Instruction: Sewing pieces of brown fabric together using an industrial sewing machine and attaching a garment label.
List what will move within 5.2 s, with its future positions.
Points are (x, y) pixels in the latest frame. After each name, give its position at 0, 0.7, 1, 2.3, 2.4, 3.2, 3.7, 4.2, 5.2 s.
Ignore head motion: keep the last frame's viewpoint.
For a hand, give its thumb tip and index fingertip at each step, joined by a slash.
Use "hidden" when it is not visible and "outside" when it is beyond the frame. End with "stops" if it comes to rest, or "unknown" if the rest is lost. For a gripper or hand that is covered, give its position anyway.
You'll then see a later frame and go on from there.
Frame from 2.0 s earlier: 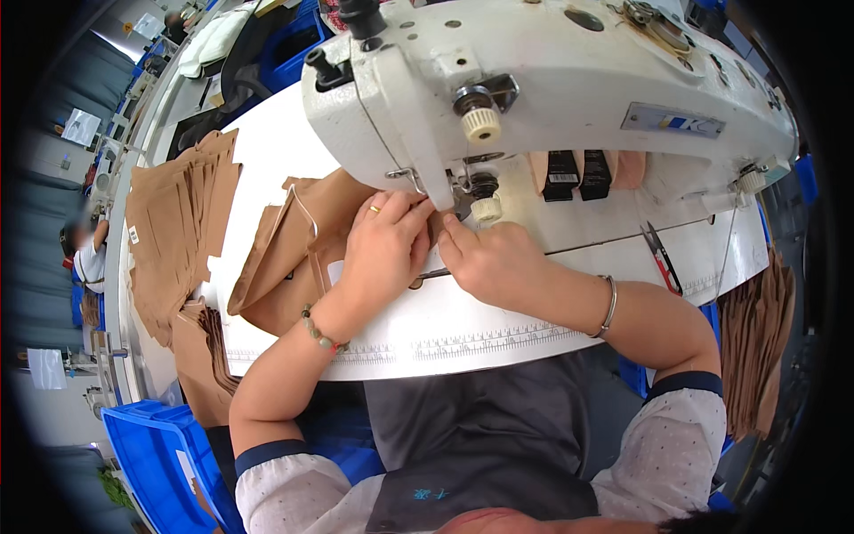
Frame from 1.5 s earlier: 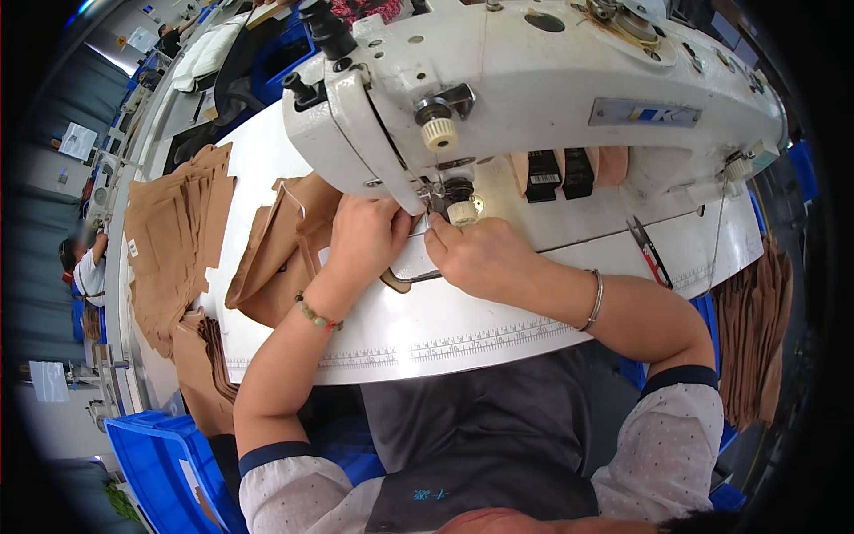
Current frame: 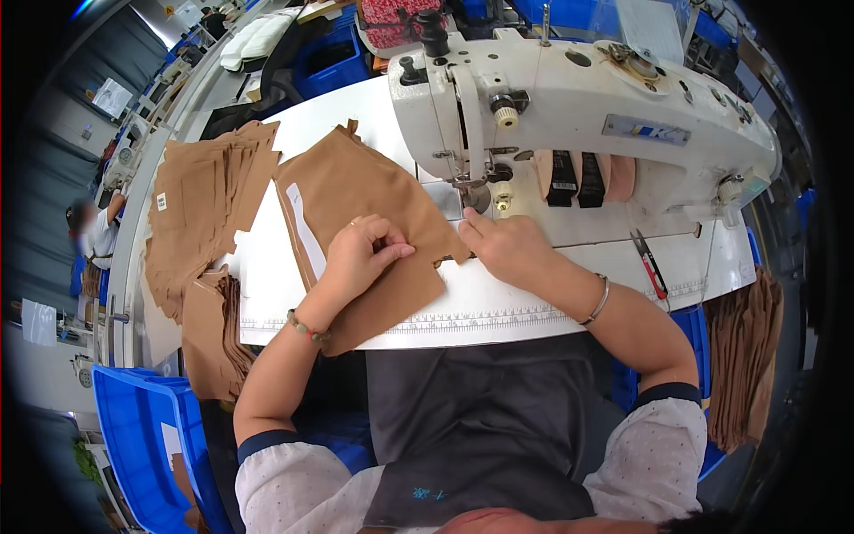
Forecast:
sewn brown fabric pouch: (358, 220) (371, 257) (372, 266) (387, 266) (388, 262) (392, 257) (394, 254) (394, 247) (373, 233)
left hand: (405, 252)/(398, 239) (329, 226)/(325, 232) (372, 253)/(367, 246) (441, 220)/(437, 211) (438, 218)/(434, 207) (452, 211)/(442, 198) (445, 205)/(448, 183) (448, 197)/(457, 177) (428, 282)/(441, 252)
right hand: (478, 240)/(468, 225) (430, 276)/(446, 265) (432, 273)/(435, 272) (468, 278)/(471, 273) (468, 281)/(473, 277) (471, 289)/(467, 276) (471, 285)/(463, 263) (476, 274)/(466, 253) (475, 274)/(465, 258)

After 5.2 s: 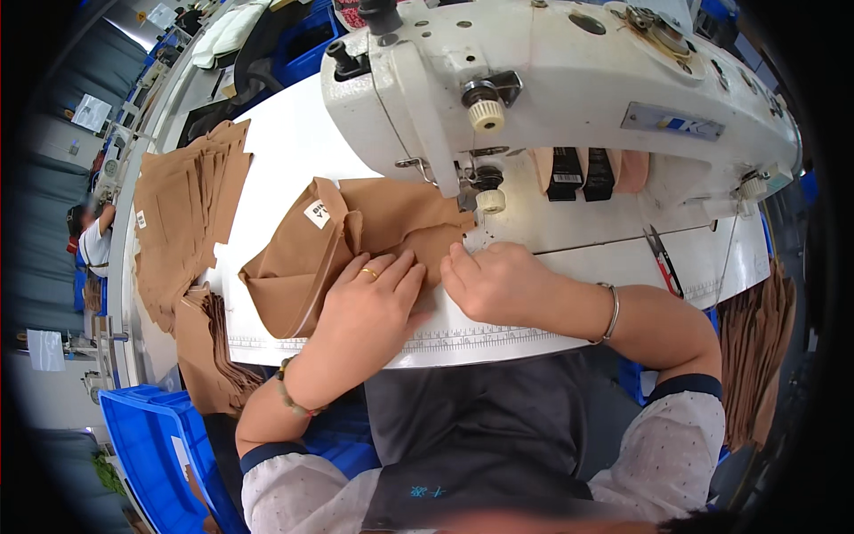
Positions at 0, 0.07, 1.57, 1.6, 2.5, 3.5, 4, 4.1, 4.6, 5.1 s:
sewn brown fabric pouch: (350, 243) (349, 242) (322, 212) (321, 211) (325, 281) (397, 288) (417, 268) (437, 280) hidden (777, 397)
left hand: (414, 295)/(426, 261) (424, 291)/(436, 253) (423, 197)/(419, 198) (423, 197)/(419, 198) (214, 335)/(197, 326) (251, 273)/(249, 272) (290, 258)/(261, 247) (284, 257)/(267, 251) (282, 259)/(276, 252) (283, 261)/(277, 255)
right hand: (468, 279)/(456, 263) (467, 280)/(454, 263) (471, 246)/(460, 224) (472, 246)/(461, 224) (423, 249)/(421, 238) (574, 257)/(563, 254) (401, 356)/(378, 326) (433, 366)/(416, 340) unknown

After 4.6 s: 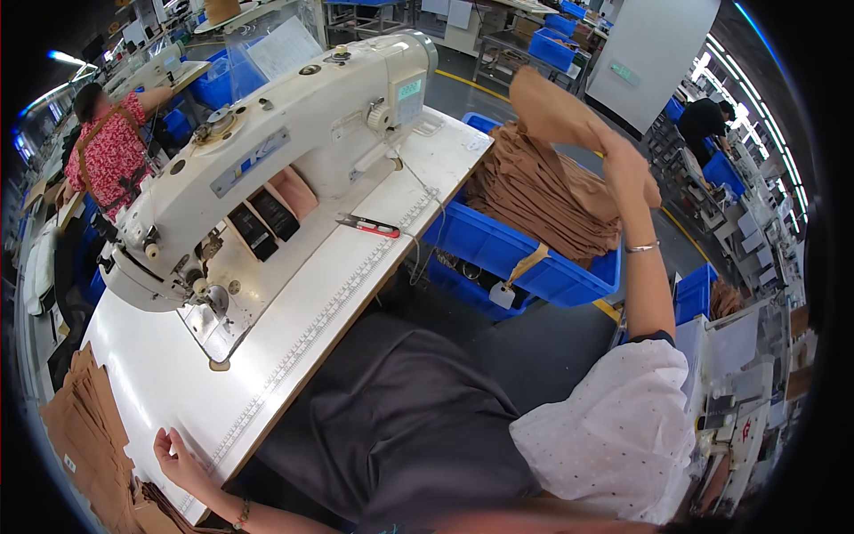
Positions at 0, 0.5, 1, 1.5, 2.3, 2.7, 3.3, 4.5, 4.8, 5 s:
sewn brown fabric pouch: (574, 123) (551, 179) (515, 188) (515, 188) hidden hidden hidden hidden hidden hidden
brown fabric panel with white logo label: (83, 441) (83, 441) (83, 441) (86, 457) (170, 428) (177, 426) stops
brown fabric panel with white edge strip: outside outside outside outside outside outside outside outside (165, 525) (161, 467)
left hand: (167, 429)/(163, 429) (169, 431)/(165, 432) (186, 436)/(172, 432) (113, 462)/(111, 468) (213, 424)/(194, 405) unknown
right hand: (610, 149)/(593, 120) (548, 185)/(557, 159) (526, 170)/(525, 150) (448, 199)/(436, 182) (255, 423)/(218, 400) (258, 421)/(227, 395) (256, 417)/(226, 393) (254, 413)/(231, 391) (253, 418)/(220, 393) (257, 427)/(224, 397)

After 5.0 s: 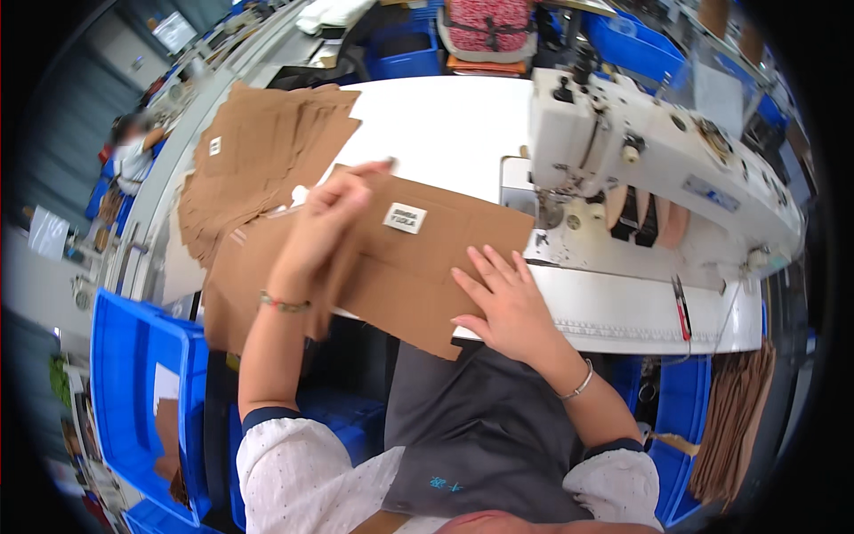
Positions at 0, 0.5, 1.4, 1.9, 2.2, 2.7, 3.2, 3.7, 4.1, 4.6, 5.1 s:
brown fabric panel with white logo label: (420, 254) (410, 220) (448, 297) (473, 344) (473, 293) (396, 216) (400, 205) (402, 205) (396, 200) stops
brown fabric panel with white edge strip: (340, 254) (444, 275) (468, 292) (512, 335) (503, 359) (480, 281) (483, 255) (487, 255) (496, 250) (486, 257) (488, 256)
left hand: (363, 195)/(365, 208) (464, 256)/(438, 236) (456, 275)/(435, 255) (369, 331)/(345, 316) (323, 281)/(307, 266) (515, 259)/(517, 233) (521, 226)/(523, 224) (523, 228)/(515, 230) (518, 227)/(516, 227) (524, 250)/(515, 251) (514, 241)/(502, 249)
right hand: (456, 321)/(461, 272) (455, 328)/(462, 285) (551, 282)/(561, 267) (609, 346)/(610, 346) (584, 325)/(581, 324) (530, 254)/(529, 260) (535, 243)/(529, 243) (534, 247)/(526, 245) (541, 236)/(527, 239) (535, 260)/(522, 253) (535, 260)/(524, 257)

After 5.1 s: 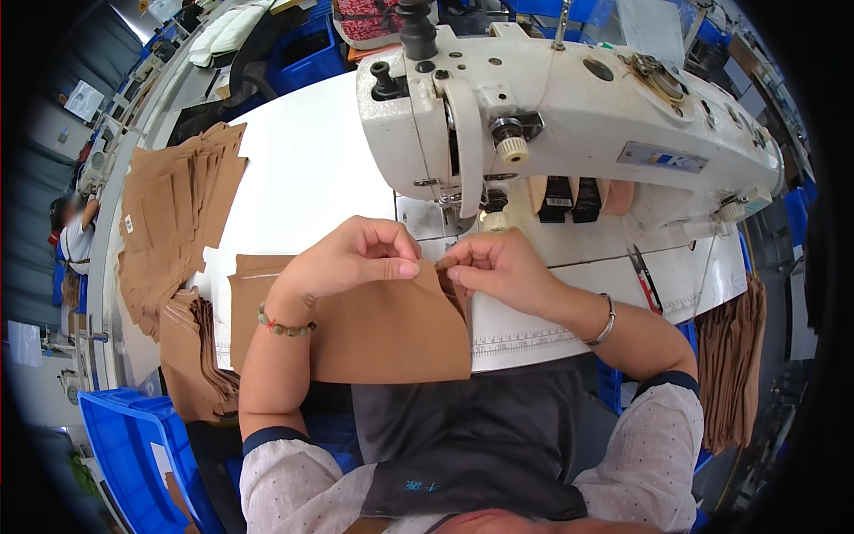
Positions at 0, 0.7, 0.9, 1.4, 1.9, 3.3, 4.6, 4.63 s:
brown fabric panel with white edge strip: (358, 323) (358, 326) (357, 325) (356, 325) (356, 323) (358, 320) (341, 307) (340, 306)
left hand: (415, 265)/(405, 276) (434, 278)/(430, 282) (430, 266)/(424, 266) (425, 259)/(422, 255) (434, 262)/(433, 254) (430, 249)/(420, 246) (445, 239)/(442, 236) (446, 238)/(443, 237)
right hand: (452, 273)/(440, 272) (445, 277)/(445, 271) (450, 275)/(449, 270) (451, 269)/(450, 271) (453, 266)/(448, 267) (454, 290)/(447, 294) (467, 268)/(471, 265) (465, 269)/(467, 265)

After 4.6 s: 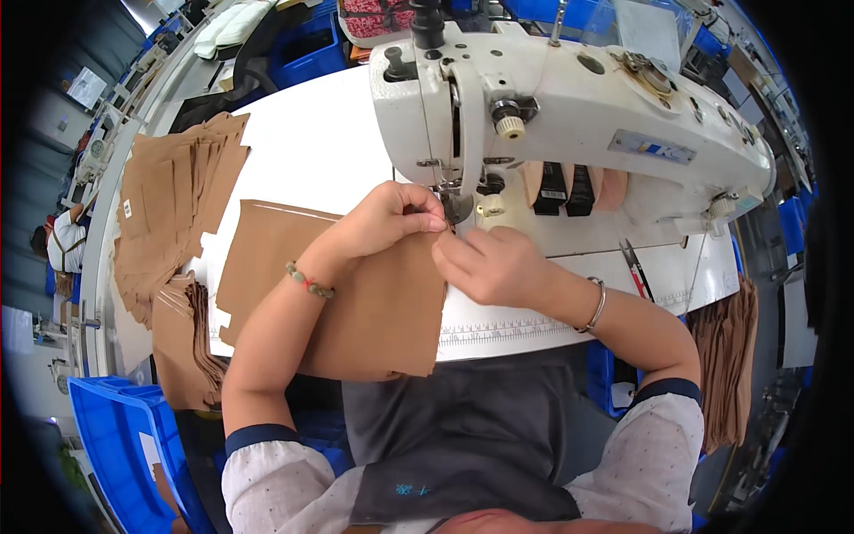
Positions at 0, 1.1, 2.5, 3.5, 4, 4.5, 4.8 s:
brown fabric panel with white edge strip: (336, 291) (341, 284) (348, 288) (347, 290) (348, 279) (347, 272) (339, 265)
left hand: (443, 228)/(440, 227) (428, 215)/(423, 215) unknown
right hand: (460, 257)/(463, 254) (464, 256)/(447, 242) (465, 240)/(453, 224) (461, 302)/(451, 287) (462, 269)/(462, 261) (457, 272)/(452, 258) (451, 283)/(454, 269)

